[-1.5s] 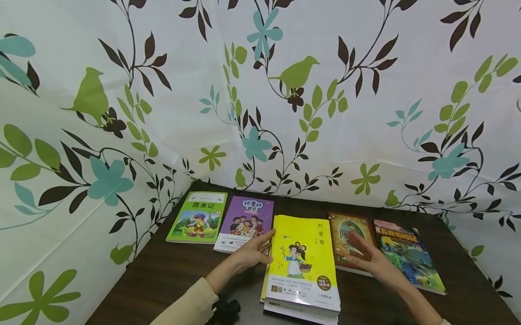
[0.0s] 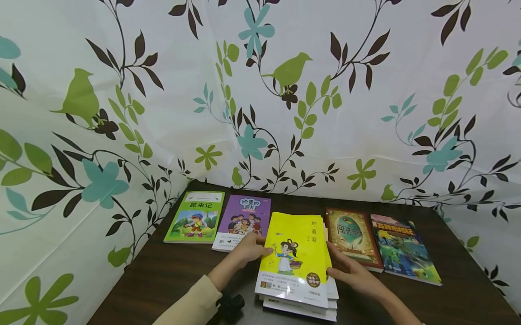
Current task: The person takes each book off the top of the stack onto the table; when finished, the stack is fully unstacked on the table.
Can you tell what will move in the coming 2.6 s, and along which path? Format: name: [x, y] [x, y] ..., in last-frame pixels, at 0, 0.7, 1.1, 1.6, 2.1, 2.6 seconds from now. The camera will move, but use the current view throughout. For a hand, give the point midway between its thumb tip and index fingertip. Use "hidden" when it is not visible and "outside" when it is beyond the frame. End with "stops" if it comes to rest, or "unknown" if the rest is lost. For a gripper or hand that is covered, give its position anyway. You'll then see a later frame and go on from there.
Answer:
yellow book with girl carrying a basket: [294, 255] [290, 252] [275, 246] [260, 249] [243, 254] [224, 264]
left hand: [271, 252] [265, 242] [250, 237] [236, 240] [218, 244] [199, 254]

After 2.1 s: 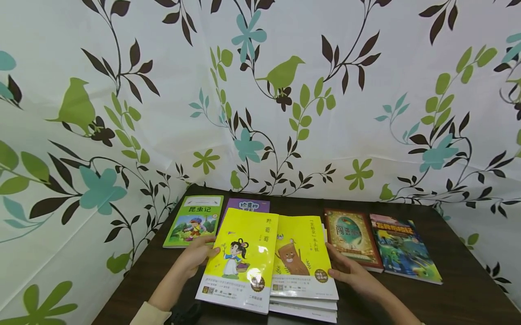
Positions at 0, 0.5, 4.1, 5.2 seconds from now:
yellow book with girl carrying a basket: [242, 256] [224, 267] [166, 290] [167, 283]
left hand: [216, 247] [198, 258] [137, 283] [209, 245]

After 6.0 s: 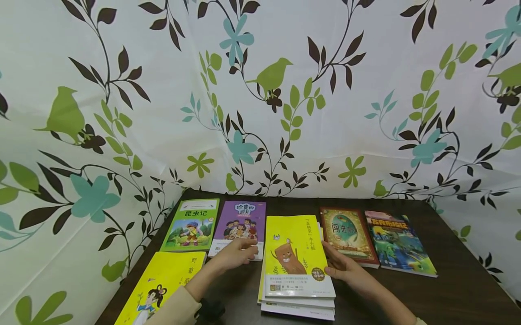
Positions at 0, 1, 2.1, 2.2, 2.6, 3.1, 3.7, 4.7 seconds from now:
yellow book with cartoon log: [296, 253] [296, 253] [263, 254] [254, 258] [234, 268] [224, 281] [224, 293] [224, 292]
left hand: [256, 249] [268, 259] [233, 250] [224, 253] [201, 268] [189, 282] [188, 303] [197, 299]

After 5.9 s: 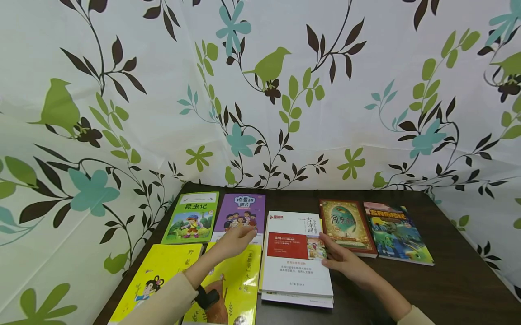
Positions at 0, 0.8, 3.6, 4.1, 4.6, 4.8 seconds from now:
white and red book: [296, 252] [294, 254] hidden hidden [363, 298] [363, 298]
left hand: [254, 233] [267, 248] [265, 249] stops

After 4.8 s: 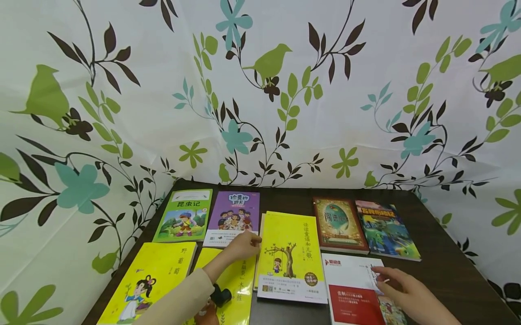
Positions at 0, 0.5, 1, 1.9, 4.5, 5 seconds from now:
yellow book with tree and swing: [291, 255] [291, 255] [291, 253] [303, 252] hidden [427, 293]
right hand: [374, 282] [320, 262] [317, 257] [328, 247] unknown

